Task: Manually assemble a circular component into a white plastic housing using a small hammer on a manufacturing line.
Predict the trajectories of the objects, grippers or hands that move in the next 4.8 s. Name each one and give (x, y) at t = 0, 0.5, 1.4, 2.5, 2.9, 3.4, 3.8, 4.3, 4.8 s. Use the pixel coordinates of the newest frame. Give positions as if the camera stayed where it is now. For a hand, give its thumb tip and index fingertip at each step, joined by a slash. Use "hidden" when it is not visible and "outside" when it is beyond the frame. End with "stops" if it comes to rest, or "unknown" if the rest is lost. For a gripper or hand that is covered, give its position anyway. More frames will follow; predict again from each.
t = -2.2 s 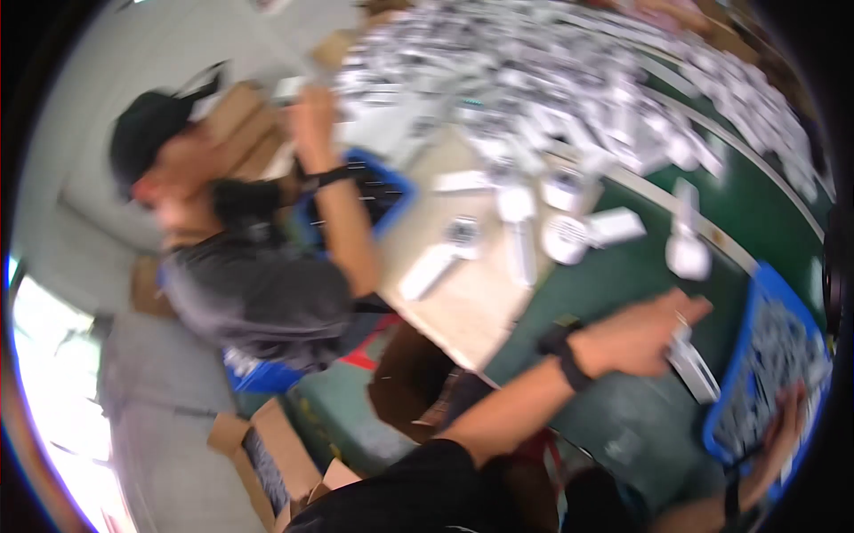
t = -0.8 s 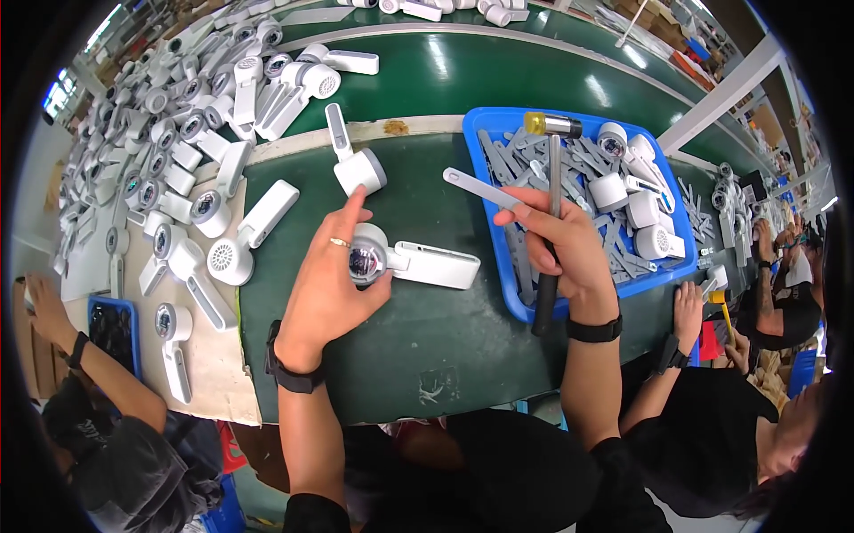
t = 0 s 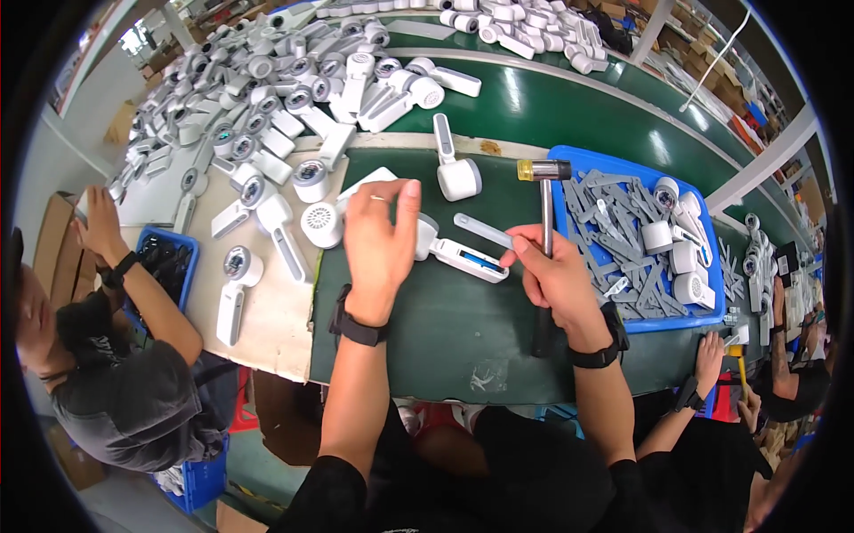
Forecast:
small mallet with yellow tip: (546, 247) (516, 222) (531, 246) (508, 245) (508, 245) (515, 242) (525, 235) (537, 233) (539, 236)
white plastic handheld housing: (447, 251) (427, 244) (444, 245) (452, 251) stops
gray plastic cover strip: (483, 231) (446, 245) (468, 249) (468, 252) (469, 251) (466, 245) (464, 232) stops
left hand: (415, 187)/(404, 186) (437, 261)/(428, 236) (450, 258)/(439, 237) (450, 263)/(454, 241) (447, 257)/(455, 239) (449, 253)/(450, 235) (447, 244)/(448, 210) (437, 240)/(431, 195) (439, 240)/(426, 190)
right hand: (517, 238)/(505, 237) (495, 235)/(485, 240) (500, 251)/(495, 246) (487, 249)/(479, 243) (488, 248)/(480, 245) (491, 244)/(478, 237) (499, 231)/(484, 225) (516, 216)/(494, 217) (515, 221)/(498, 219)

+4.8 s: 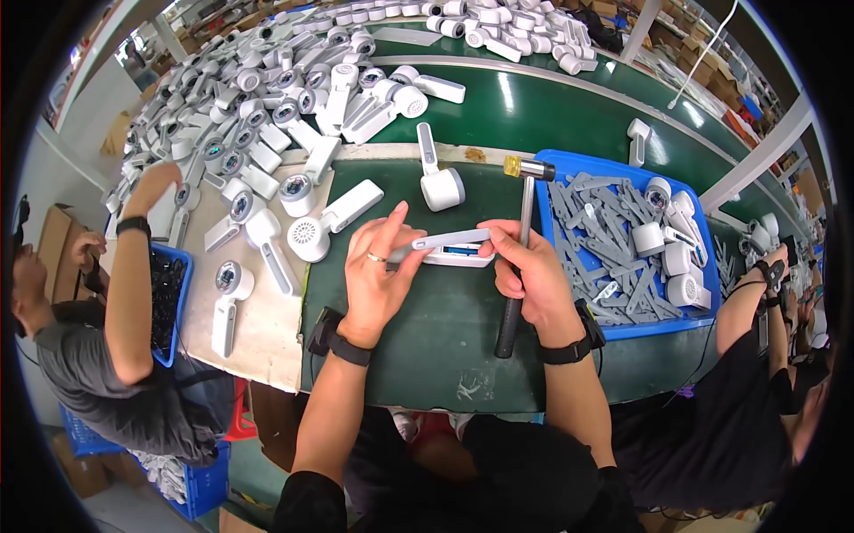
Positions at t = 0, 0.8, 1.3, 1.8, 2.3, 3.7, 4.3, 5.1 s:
small mallet with yellow tip: (523, 243) (557, 232) (581, 229) (528, 250) (516, 254) (498, 252) (470, 287) (501, 308)
white plastic handheld housing: (439, 256) (456, 248) (479, 257) (441, 261) (433, 259) (440, 259) (401, 303) (424, 320)
gray plastic cover strip: (451, 239) (508, 205) (521, 232) (463, 255) (456, 260) (455, 258) (421, 300) (454, 321)
left hand: (423, 250)/(406, 201) (460, 262)/(438, 220) (471, 269)/(456, 244) (448, 272)/(436, 246) (444, 270)/(432, 241) (442, 272)/(434, 250) (408, 317)/(397, 297) (433, 337)/(443, 314)
right hand: (498, 228)/(482, 227) (543, 217)/(534, 212) (548, 230)/(547, 230) (494, 251)/(500, 252) (484, 259)/(489, 261) (480, 254)/(479, 247) (441, 293)/(440, 301) (473, 311)/(467, 317)

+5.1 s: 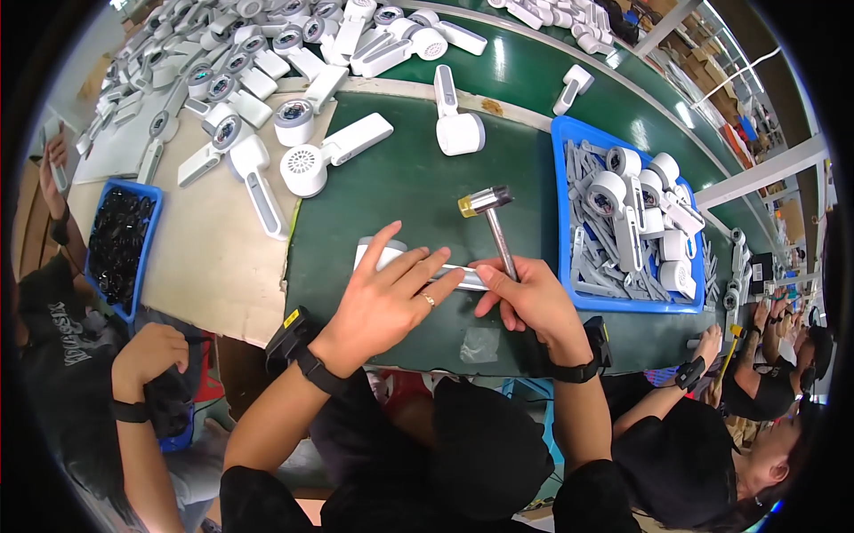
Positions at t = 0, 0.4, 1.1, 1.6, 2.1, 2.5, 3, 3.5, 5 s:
small mallet with yellow tip: (510, 266) (507, 271) (495, 273) (544, 254) (506, 264) (503, 263) (514, 270) (509, 278) (526, 319)
white plastic handheld housing: (430, 272) (434, 273) (424, 272) (432, 270) (421, 271) (429, 274) (436, 274) stops
gray plastic cover strip: (460, 276) (453, 275) (448, 273) (474, 245) (446, 273) (450, 276) (456, 276) (459, 279) (466, 279)
left hand: (437, 291)/(454, 267) (437, 291)/(454, 255) (429, 285)/(417, 191) (431, 285)/(416, 189) (430, 285)/(424, 242) (428, 291)/(426, 264) (432, 291)/(429, 266) (431, 287)/(440, 262) (441, 283)/(456, 272)
right hand: (481, 267)/(471, 273) (479, 269)/(468, 272) (480, 278)/(491, 266) (504, 254)/(504, 255) (480, 271)/(491, 276) (477, 274)/(491, 278) (479, 272)/(473, 275) (476, 270)/(462, 273) (535, 327)/(531, 302)

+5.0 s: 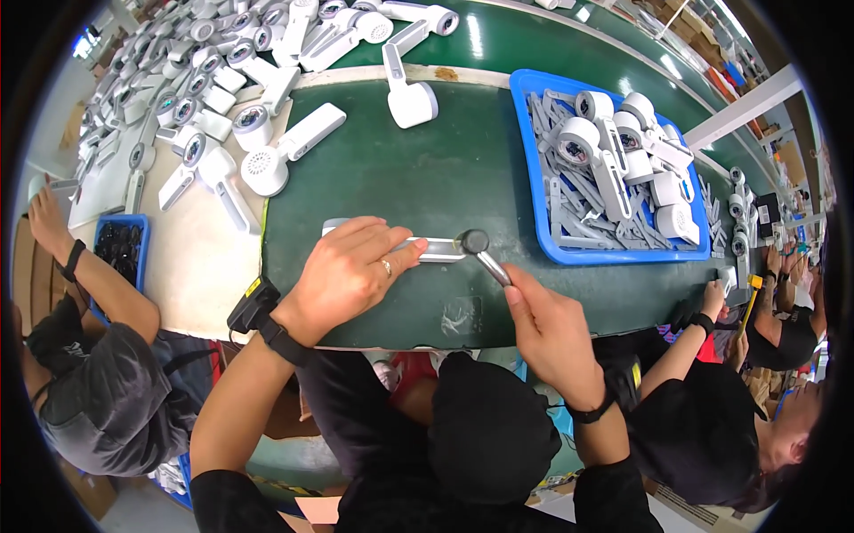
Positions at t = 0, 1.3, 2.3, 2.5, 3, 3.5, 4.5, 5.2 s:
small mallet with yellow tip: (507, 282) (486, 272) (466, 267) (501, 255) (511, 261) (489, 276) (525, 247) (601, 291)
white plastic handheld housing: (411, 248) (424, 230) (434, 226) (433, 227) (433, 224) (424, 219) (444, 236) (443, 242)
gray plastic cover strip: (436, 248) (409, 250) (408, 259) (417, 248) (417, 245) (408, 237) hidden hidden
left hand: (412, 256)/(424, 242) (405, 285)/(403, 261) (407, 284)/(409, 262) (407, 287)/(407, 267) (401, 286)/(404, 264) (421, 279)/(408, 247) (422, 273)/(382, 206) (410, 265)/(374, 215)
right hand: (518, 290)/(512, 264) (495, 285)/(483, 253) (479, 282)/(469, 258) (500, 268)/(492, 240) (512, 273)/(505, 241) (466, 284)/(460, 285) (497, 256)/(494, 223) (576, 283)/(563, 274)

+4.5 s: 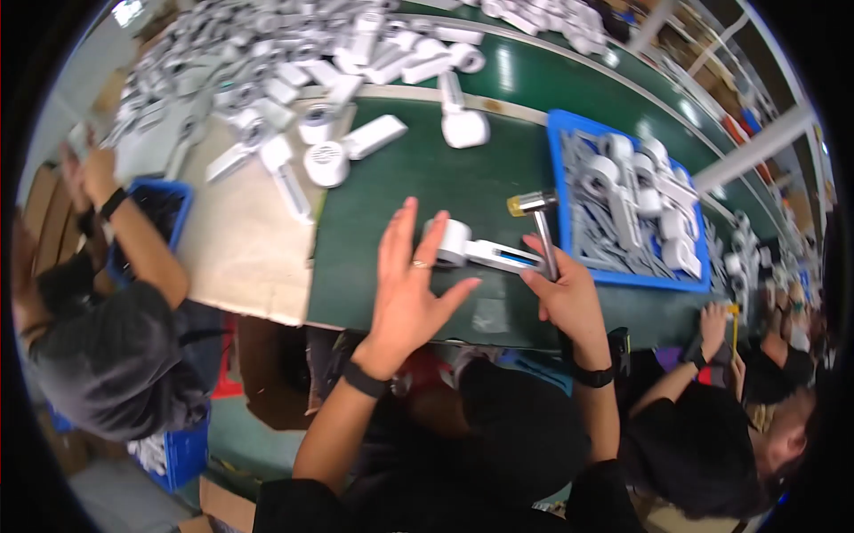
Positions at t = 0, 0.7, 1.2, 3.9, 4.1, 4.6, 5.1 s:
small mallet with yellow tip: (551, 266) (612, 313) (616, 314) (616, 314) (630, 301) (623, 294) (643, 284)
gray plastic cover strip: hidden hidden hidden (627, 215) (606, 204) (583, 251) hidden
left hand: (462, 279)/(442, 213) (452, 270)/(428, 221) (395, 265)/(396, 229) (624, 208)/(618, 209) (602, 201)/(594, 200) (478, 265)/(482, 217) (468, 266)/(479, 232)
right hand: (527, 272)/(526, 244) (591, 304)/(580, 295) (594, 307)/(585, 296) (605, 296)/(595, 286) (622, 279)/(603, 261) (605, 270)/(597, 273) (634, 262)/(623, 251)

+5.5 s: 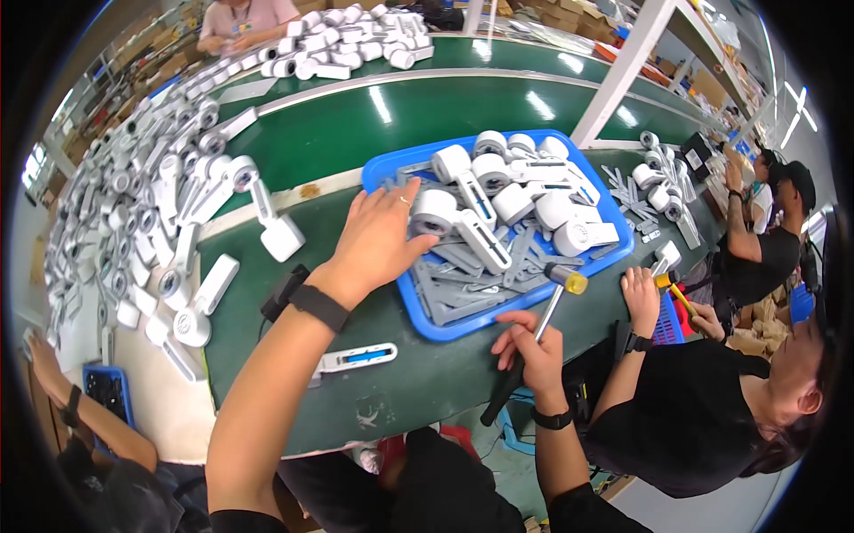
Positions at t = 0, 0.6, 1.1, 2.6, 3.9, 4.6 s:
small mallet with yellow tip: (538, 336) (533, 340) (532, 340) (451, 331) (414, 343) (429, 338)
white plastic handheld housing: (463, 224) (388, 157) (348, 226) stops
gray plastic cover strip: hidden hidden hidden (376, 307) (364, 361) (373, 363)
left hand: (430, 241)/(414, 185) (371, 165)/(359, 131) (332, 222)/(336, 182) (358, 349)/(340, 318) (349, 377)/(333, 355) (349, 380)/(338, 364)
right hand: (516, 326)/(498, 318) (513, 329)/(496, 322) (511, 331)/(495, 324) (407, 321)/(401, 308) (385, 355)/(379, 349) (394, 348)/(393, 350)

